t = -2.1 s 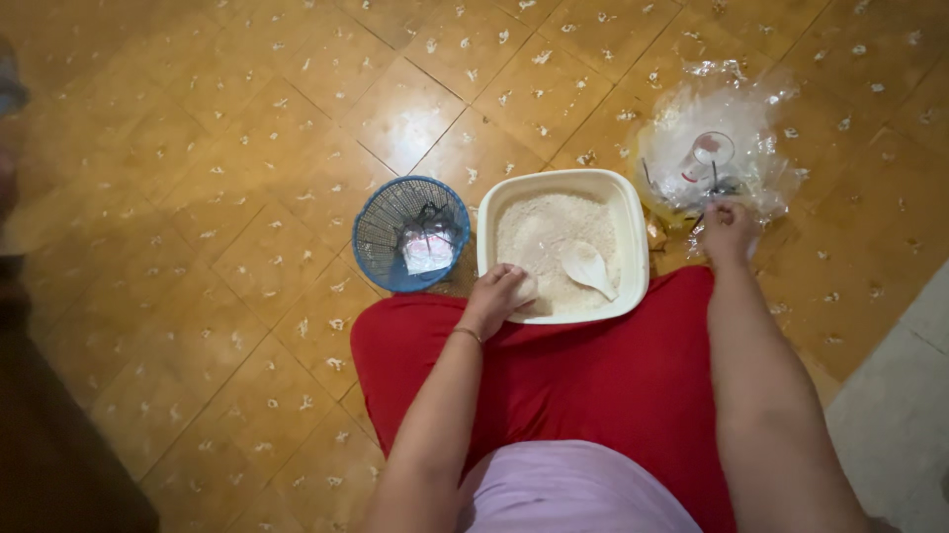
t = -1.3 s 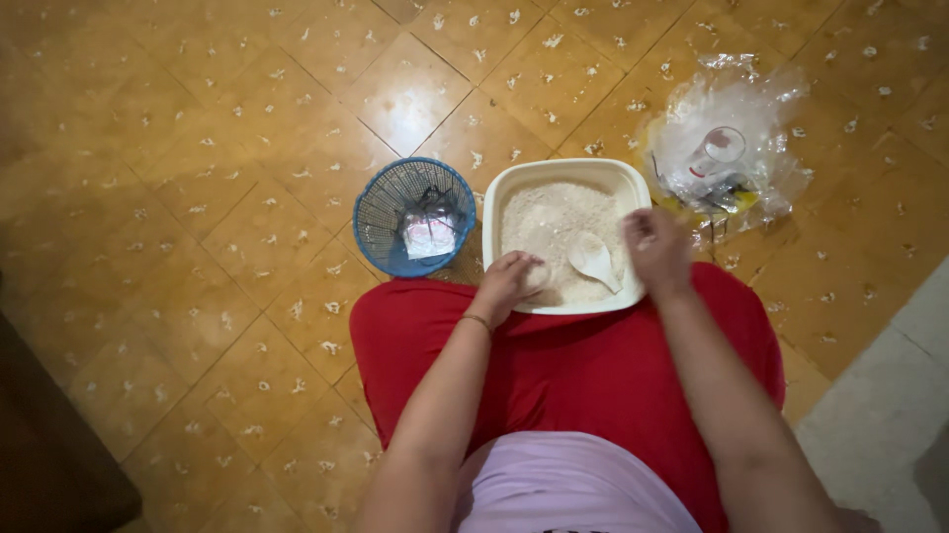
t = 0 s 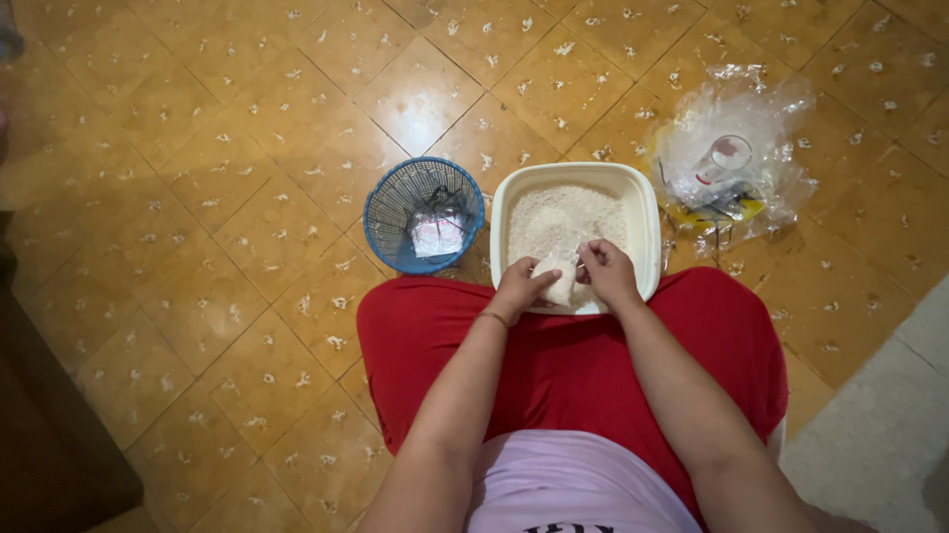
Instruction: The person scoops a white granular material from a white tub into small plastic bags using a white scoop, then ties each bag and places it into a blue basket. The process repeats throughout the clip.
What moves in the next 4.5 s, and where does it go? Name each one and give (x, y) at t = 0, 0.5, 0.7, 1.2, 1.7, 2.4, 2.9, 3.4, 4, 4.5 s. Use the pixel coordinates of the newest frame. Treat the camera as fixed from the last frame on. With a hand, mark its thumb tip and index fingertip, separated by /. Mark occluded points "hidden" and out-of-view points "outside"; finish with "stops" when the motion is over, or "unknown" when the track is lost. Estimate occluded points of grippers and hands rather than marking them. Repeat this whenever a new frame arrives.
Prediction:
small clear plastic bag: (558, 277) (555, 274) (554, 275) (547, 277) (546, 271) (559, 275) (559, 270) (558, 259) (556, 249) (558, 249)
left hand: (558, 272)/(550, 270) (546, 267)/(548, 269) (540, 265)/(544, 266) (537, 269)/(539, 269) (536, 264)/(547, 271) (546, 267)/(548, 267) (541, 266)/(537, 266) (533, 262)/(534, 261) stops
right hand: (581, 249)/(580, 252) (582, 253)/(583, 248) (574, 255)/(577, 244) (549, 286)/(549, 276) (556, 277)/(559, 270) (565, 267)/(569, 253) (565, 276)/(569, 249) (570, 247)/(574, 243) (574, 229)/(583, 226) (586, 227)/(593, 226)

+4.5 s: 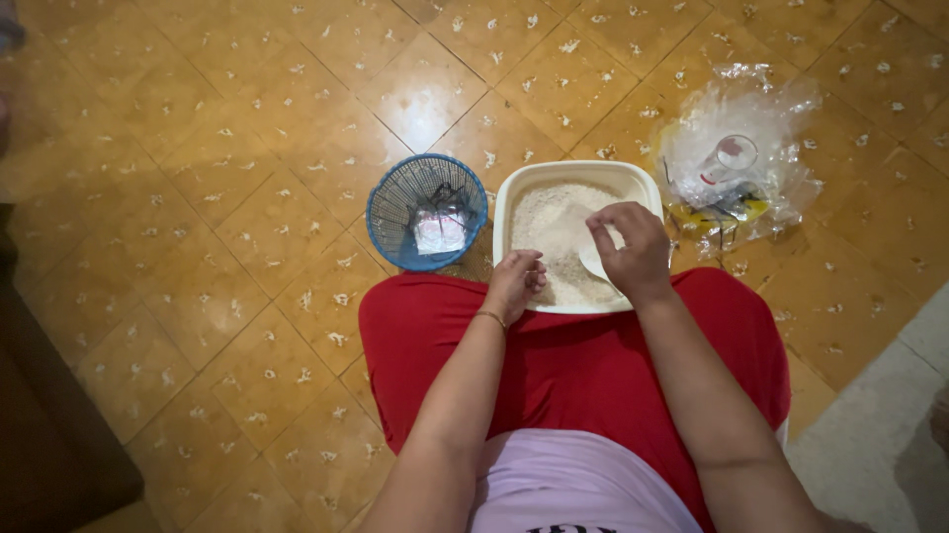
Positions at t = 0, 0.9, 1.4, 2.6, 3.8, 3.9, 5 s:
small clear plastic bag: (560, 244) (546, 283) (518, 265) (521, 280) stops
white plastic scoop: (595, 258) (595, 258) (593, 260) hidden (578, 212) (579, 213) (558, 234)
left hand: (532, 253)/(536, 255) (540, 262)/(541, 254) (507, 249)/(500, 240) (505, 249)/(494, 234) (507, 240)/(496, 230) stops
right hand: (590, 223)/(597, 222) (552, 321)/(548, 293) (599, 264)/(618, 238) (583, 252)/(584, 241) (587, 232)/(588, 225) (588, 235)/(588, 227) (572, 247)/(571, 238)

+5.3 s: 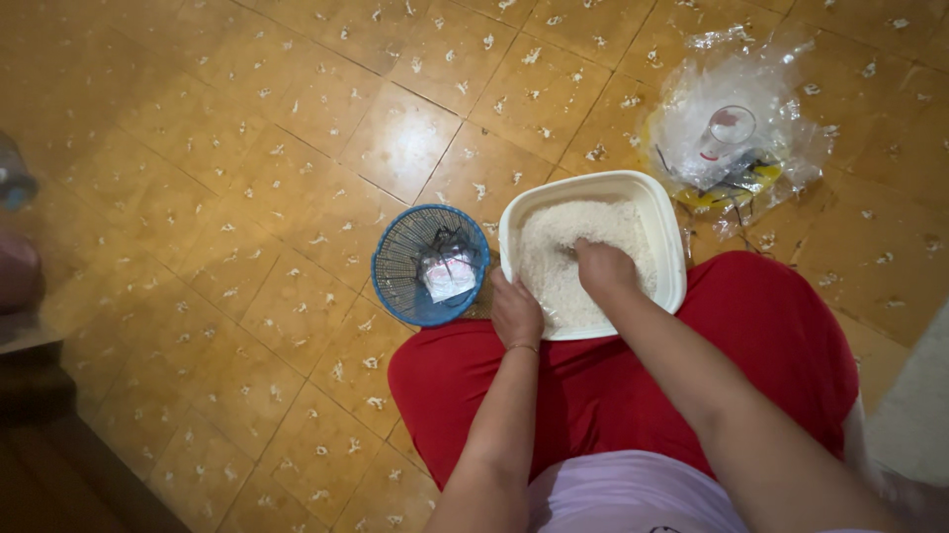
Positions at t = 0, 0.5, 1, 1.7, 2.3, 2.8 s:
white plastic scoop: (568, 247) (576, 265) (589, 240) (592, 217) (585, 216) (555, 237)
right hand: (588, 254)/(587, 254) (596, 275)/(595, 270) (607, 238)/(613, 248) (611, 217)/(613, 233) (601, 229)/(603, 224) (569, 255)/(561, 228)

